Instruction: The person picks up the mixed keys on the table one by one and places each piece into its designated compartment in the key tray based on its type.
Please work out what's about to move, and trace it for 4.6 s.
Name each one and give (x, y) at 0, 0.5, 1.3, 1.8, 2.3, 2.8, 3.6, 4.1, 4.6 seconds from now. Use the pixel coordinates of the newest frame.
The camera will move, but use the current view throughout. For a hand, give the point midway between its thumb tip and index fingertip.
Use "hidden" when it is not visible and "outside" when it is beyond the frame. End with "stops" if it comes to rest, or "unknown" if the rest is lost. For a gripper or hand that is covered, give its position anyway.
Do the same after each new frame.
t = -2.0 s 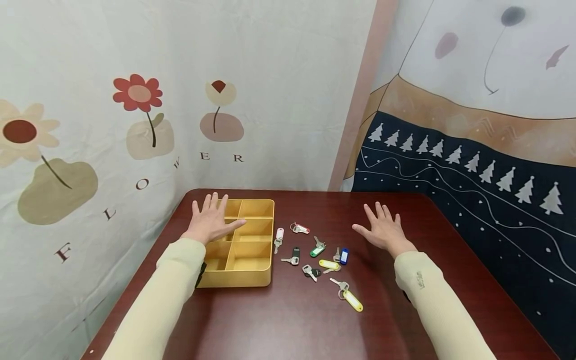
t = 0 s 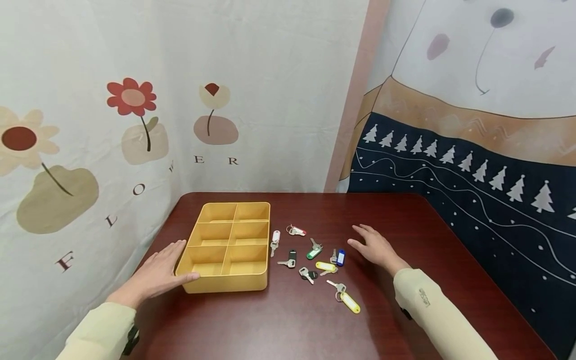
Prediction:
key with blue tag: (338, 257) (338, 257) (338, 258) (339, 257) (339, 256) (339, 253) (330, 238) (313, 226) (294, 215)
right hand: (344, 234) (339, 243) (335, 259) (333, 262) (332, 264) (332, 257) (323, 233) (307, 219) (287, 208)

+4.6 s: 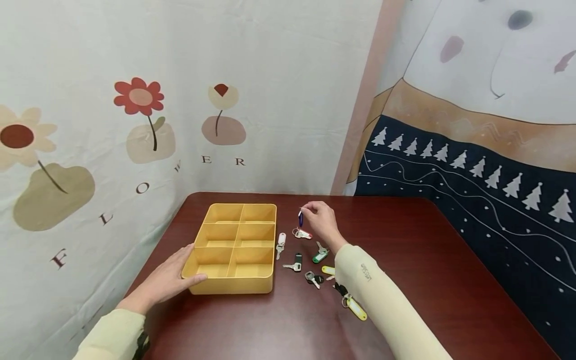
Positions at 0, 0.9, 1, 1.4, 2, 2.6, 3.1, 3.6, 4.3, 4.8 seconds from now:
key with blue tag: (301, 218) (267, 209) (265, 210) hidden hidden hidden hidden hidden hidden hidden
right hand: (294, 211) (259, 201) (257, 203) (267, 201) (301, 196) (322, 210) (334, 231) (347, 243) (344, 276) (339, 296)

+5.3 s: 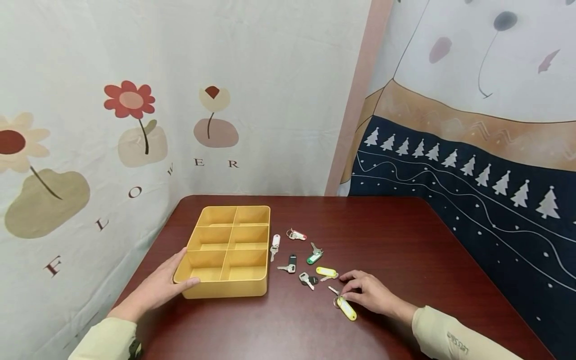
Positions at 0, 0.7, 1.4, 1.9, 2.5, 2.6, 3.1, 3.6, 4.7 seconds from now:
key with yellow tag: (344, 304) (320, 261) (291, 234) (273, 228) (253, 231) (252, 240) hidden hidden hidden
right hand: (334, 299) (313, 251) (283, 227) (264, 221) (244, 224) (244, 224) (261, 217) (279, 216) (325, 257)

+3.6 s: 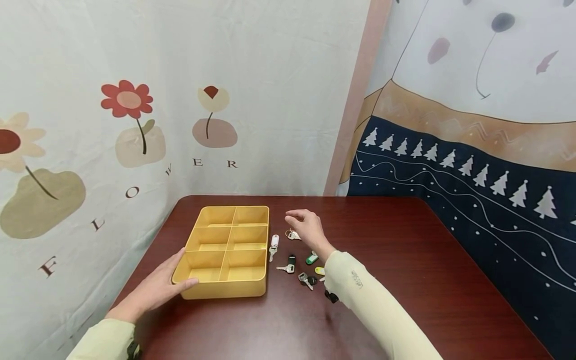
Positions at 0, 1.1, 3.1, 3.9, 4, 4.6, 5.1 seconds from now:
key with yellow tag: (320, 271) (320, 271) (323, 256) (292, 234) (288, 232) (267, 225) (252, 233)
right hand: (278, 217) (324, 257) (320, 251) (287, 226) (282, 224) (259, 216) (244, 222)

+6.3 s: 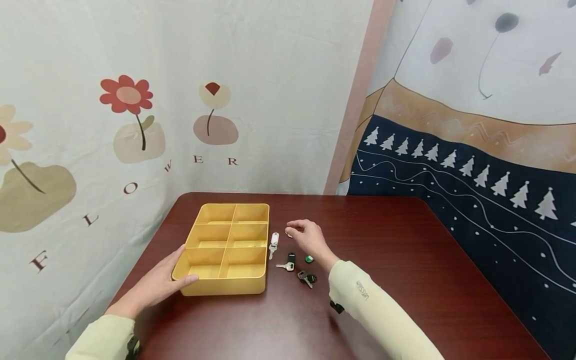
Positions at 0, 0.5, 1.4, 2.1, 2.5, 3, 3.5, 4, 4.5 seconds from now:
key with black tag: (307, 278) (307, 278) (306, 276) (305, 274) (301, 274) (295, 269) (274, 255) (257, 255) (246, 258)
right hand: (278, 228) (291, 252) (292, 279) (292, 280) (294, 276) (289, 262) (267, 250) (248, 248) (237, 249)

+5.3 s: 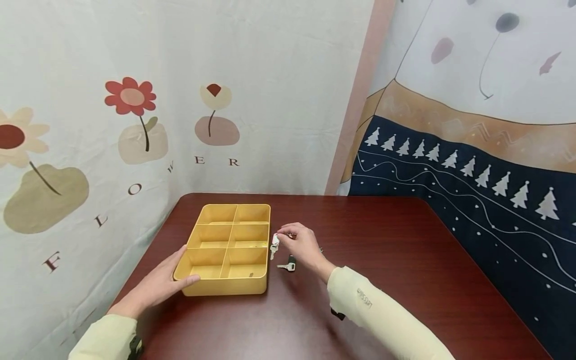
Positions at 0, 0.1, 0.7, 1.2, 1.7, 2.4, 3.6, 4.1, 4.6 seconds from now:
key with black tag: (289, 265) (289, 265) (289, 264) (289, 264) (289, 265) (282, 256) (252, 274) stops
right hand: (269, 237) (274, 241) (282, 266) (282, 270) (283, 268) (273, 248) (237, 247) (266, 236) (303, 237)

